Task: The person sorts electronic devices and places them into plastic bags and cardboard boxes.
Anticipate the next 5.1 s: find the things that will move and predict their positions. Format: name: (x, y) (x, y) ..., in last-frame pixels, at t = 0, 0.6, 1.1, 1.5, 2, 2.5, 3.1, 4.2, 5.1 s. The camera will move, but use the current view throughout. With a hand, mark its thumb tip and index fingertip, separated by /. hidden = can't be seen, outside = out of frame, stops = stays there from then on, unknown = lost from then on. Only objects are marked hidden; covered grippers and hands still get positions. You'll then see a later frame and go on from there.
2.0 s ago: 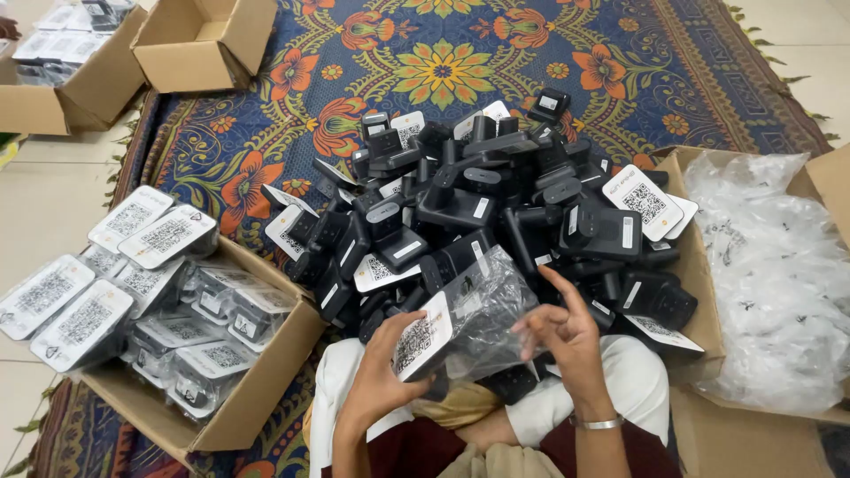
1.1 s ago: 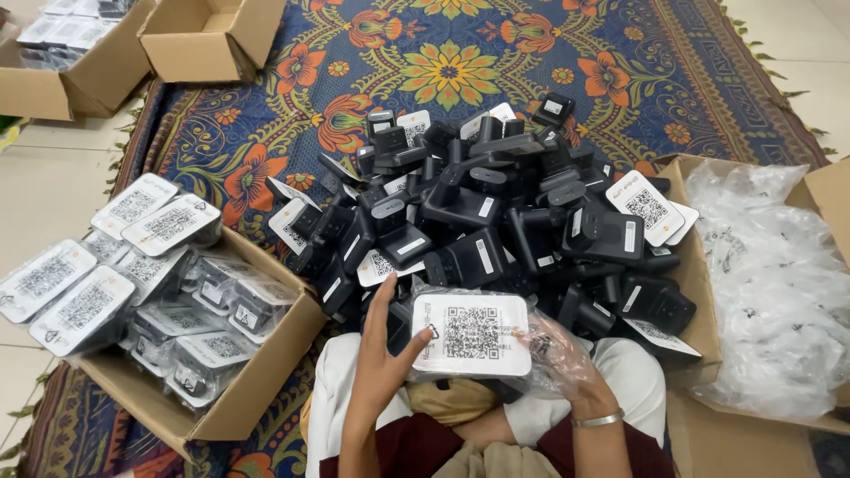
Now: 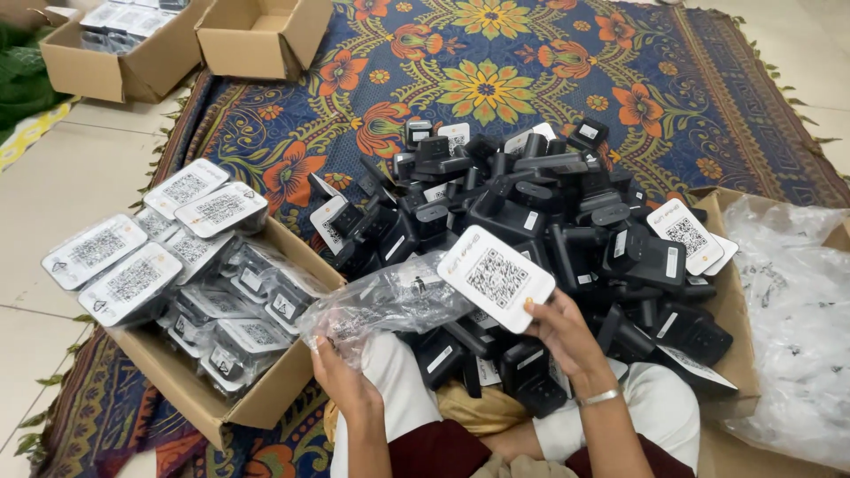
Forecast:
black QR code speaker device: (497, 279) (453, 190) (449, 193) hidden hidden hidden hidden hidden hidden
clear plastic bag: (382, 303) (364, 293) (384, 291) (409, 306) (538, 345) (629, 374) (785, 393) (774, 394) hidden
left hand: (319, 336)/(328, 313) (307, 336)/(311, 310) (330, 324)/(332, 300) (359, 318)/(360, 294) (517, 354)/(512, 327) (610, 367)/(607, 351) (692, 404)/(688, 383) (632, 386)/(630, 369) (260, 307)/(246, 299)
right hand: (529, 303)/(521, 285) (451, 201)/(442, 189) (455, 196)/(448, 186) (461, 268)/(443, 247) (534, 343)/(542, 322) (614, 408)/(628, 371) (757, 357)/(760, 336) (710, 357)/(739, 345) (288, 358)/(278, 307)

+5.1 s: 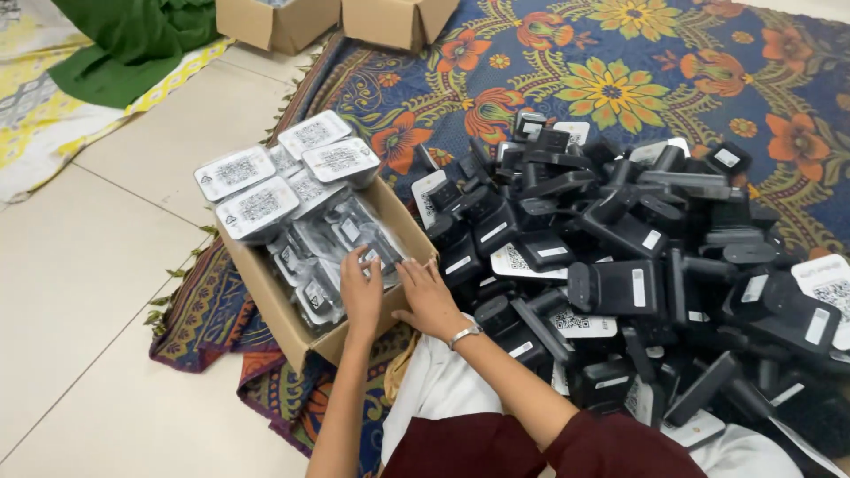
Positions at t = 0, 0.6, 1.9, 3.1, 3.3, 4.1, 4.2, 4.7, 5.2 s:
black QR code speaker device: (377, 252) (380, 252) (489, 282) (665, 334) (660, 315) (586, 362) (594, 370) (634, 386) (753, 398)
clear plastic bag: (377, 250) (380, 249) (484, 281) (638, 302) (666, 297) (597, 352) (596, 364) (579, 364) (545, 323)
left hand: (377, 258)/(365, 248) (408, 255)/(372, 230) (476, 310)/(450, 279) (566, 329)/(540, 297) (634, 382)/(593, 321) (536, 328)/(538, 314) (543, 330)/(553, 317) (542, 331)/(533, 366) (490, 305)/(505, 301)
right hand: (392, 311)/(395, 262) (413, 309)/(407, 271) (485, 319)/(480, 297) (718, 370)/(682, 344) (652, 369)/(652, 332) (689, 391)/(674, 371) (655, 395)/(647, 373) (663, 404)/(649, 385) (788, 426)/(765, 400)

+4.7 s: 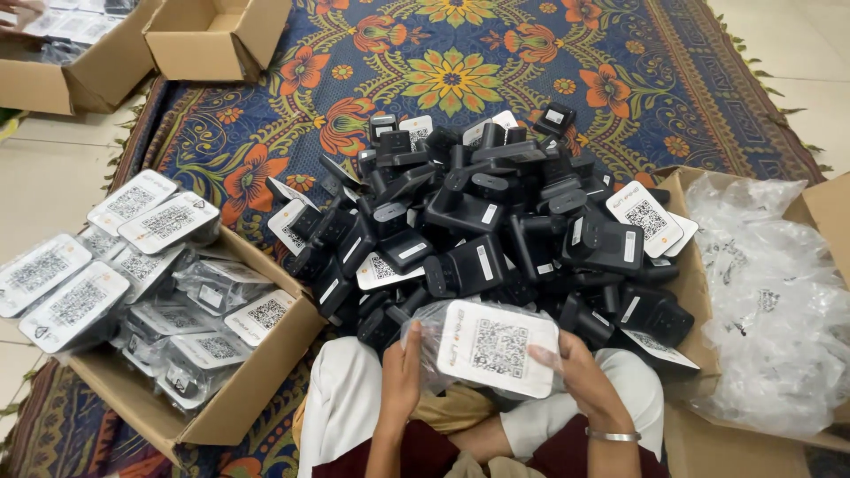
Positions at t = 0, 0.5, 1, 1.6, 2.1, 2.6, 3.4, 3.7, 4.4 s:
black QR code speaker device: (497, 348) (595, 317) (575, 172) (547, 182) (547, 182) (547, 182) hidden hidden hidden
clear plastic bag: (458, 343) (412, 319) (432, 310) (433, 312) (439, 327) (457, 325) (738, 355) (724, 375) (720, 365)
left hand: (414, 327)/(419, 361) (353, 322)/(371, 310) (391, 314)/(406, 298) (390, 317)/(398, 299) (443, 329)/(446, 310) (455, 329)/(445, 307) (600, 389)/(599, 342) (651, 411)/(659, 366) (629, 401)/(633, 361)
right hand: (531, 352)/(521, 338) (626, 329)/(609, 312) (571, 200)/(561, 178) (493, 242)/(493, 219) (458, 348)/(459, 298) (514, 329)/(474, 299) (713, 339)/(754, 322) (679, 333)/(690, 336) (657, 305)/(653, 318)

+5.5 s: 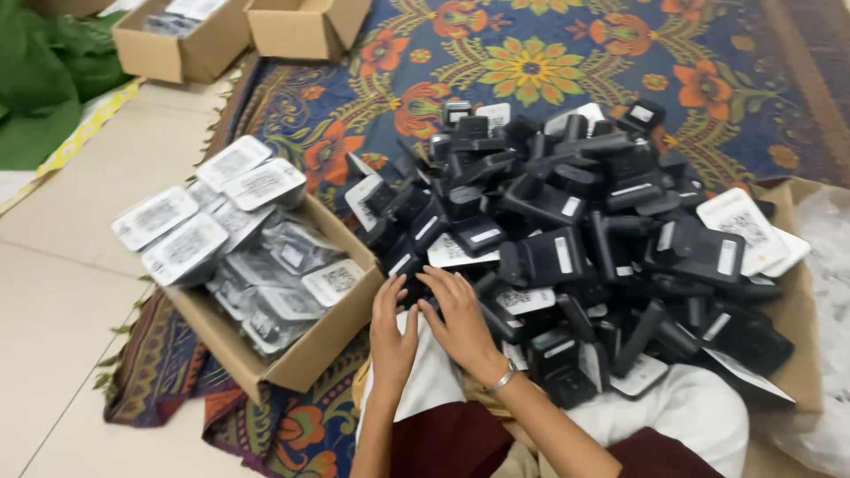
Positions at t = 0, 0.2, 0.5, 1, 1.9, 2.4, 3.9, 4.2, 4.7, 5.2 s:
black QR code speaker device: (297, 248) (297, 248) (297, 248) (300, 234) (330, 220) (614, 299) (572, 332) (585, 343) (543, 341) (543, 292)
clear plastic bag: (297, 246) (297, 246) (297, 246) (301, 233) (330, 220) (627, 289) (556, 321) (579, 336) (569, 332) (607, 293)
left hand: (414, 307)/(401, 277) (357, 302)/(344, 277) (322, 271)/(292, 253) (338, 254)/(316, 223) (345, 256)/(313, 243) (595, 375)/(584, 319) (528, 319)/(514, 301) (501, 304)/(532, 318) (498, 326)/(512, 334) (496, 278)/(509, 275)
right hand: (423, 302)/(423, 272) (371, 306)/(363, 275) (355, 326)/(334, 289) (357, 320)/(337, 286) (348, 334)/(344, 282) (595, 322)/(578, 308) (615, 319)/(592, 320) (651, 325)/(624, 325) (625, 302)/(606, 298) (662, 284)/(649, 273)

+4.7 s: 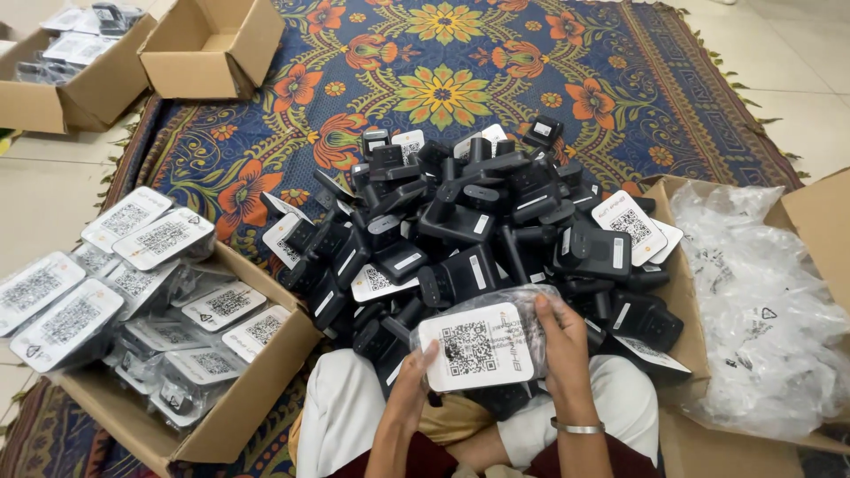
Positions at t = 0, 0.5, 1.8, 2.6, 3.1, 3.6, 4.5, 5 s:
black QR code speaker device: (475, 348) (465, 301) (432, 246) hidden hidden hidden hidden hidden
clear plastic bag: (498, 335) (521, 293) (512, 288) (655, 334) (779, 359) (722, 353) (732, 365) hidden
left hand: (433, 341)/(449, 346) (422, 295)/(435, 289) (453, 259)/(429, 237) (618, 323)/(623, 305) (683, 370)/(679, 350) (675, 366)/(669, 350) (588, 331)/(584, 311) (310, 293)/(298, 277)
right hand: (541, 297)/(524, 296) (566, 275)/(555, 267) (563, 293)/(551, 279) (635, 363)/(659, 336) (717, 339)/(754, 324) (663, 296)/(650, 318) (618, 323)/(658, 300) (327, 329)/(315, 291)

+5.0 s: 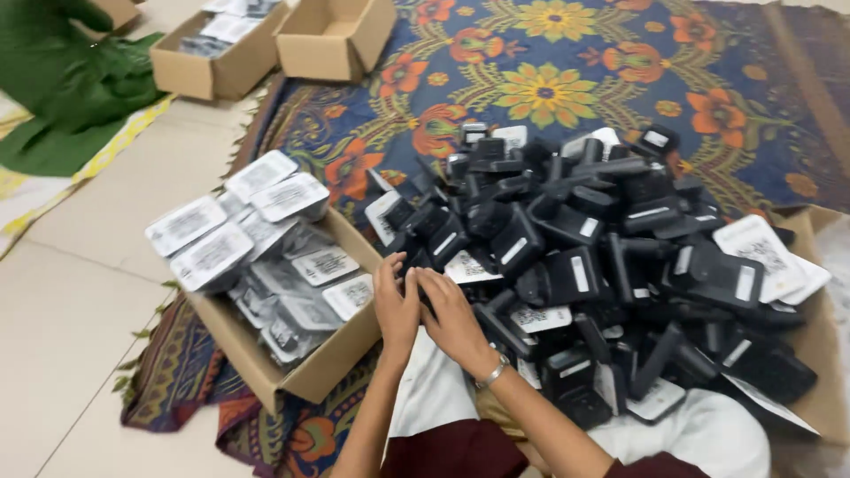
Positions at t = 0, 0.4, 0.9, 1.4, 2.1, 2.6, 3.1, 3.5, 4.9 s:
black QR code speaker device: (291, 197) (291, 197) (302, 196) (323, 193) (521, 324) (544, 343) (507, 313) (542, 314) (639, 384)
clear plastic bag: (294, 200) (294, 200) (306, 200) (326, 195) (526, 330) (546, 349) (515, 319) (558, 319) (527, 335)
left hand: (411, 271)/(402, 255) (310, 264)/(296, 252) (319, 220)/(287, 181) (336, 224)/(299, 168) (506, 332)/(519, 320) (540, 341)/(538, 300) (473, 312)/(504, 298) (502, 303)/(535, 299) (476, 301)/(488, 304)
right hand: (421, 306)/(417, 270) (347, 316)/(352, 295) (348, 312)/(347, 294) (348, 318)/(347, 299) (624, 337)/(605, 318) (574, 354)/(595, 312) (624, 351)/(587, 359) (665, 351)/(639, 345) (670, 380)/(659, 375)

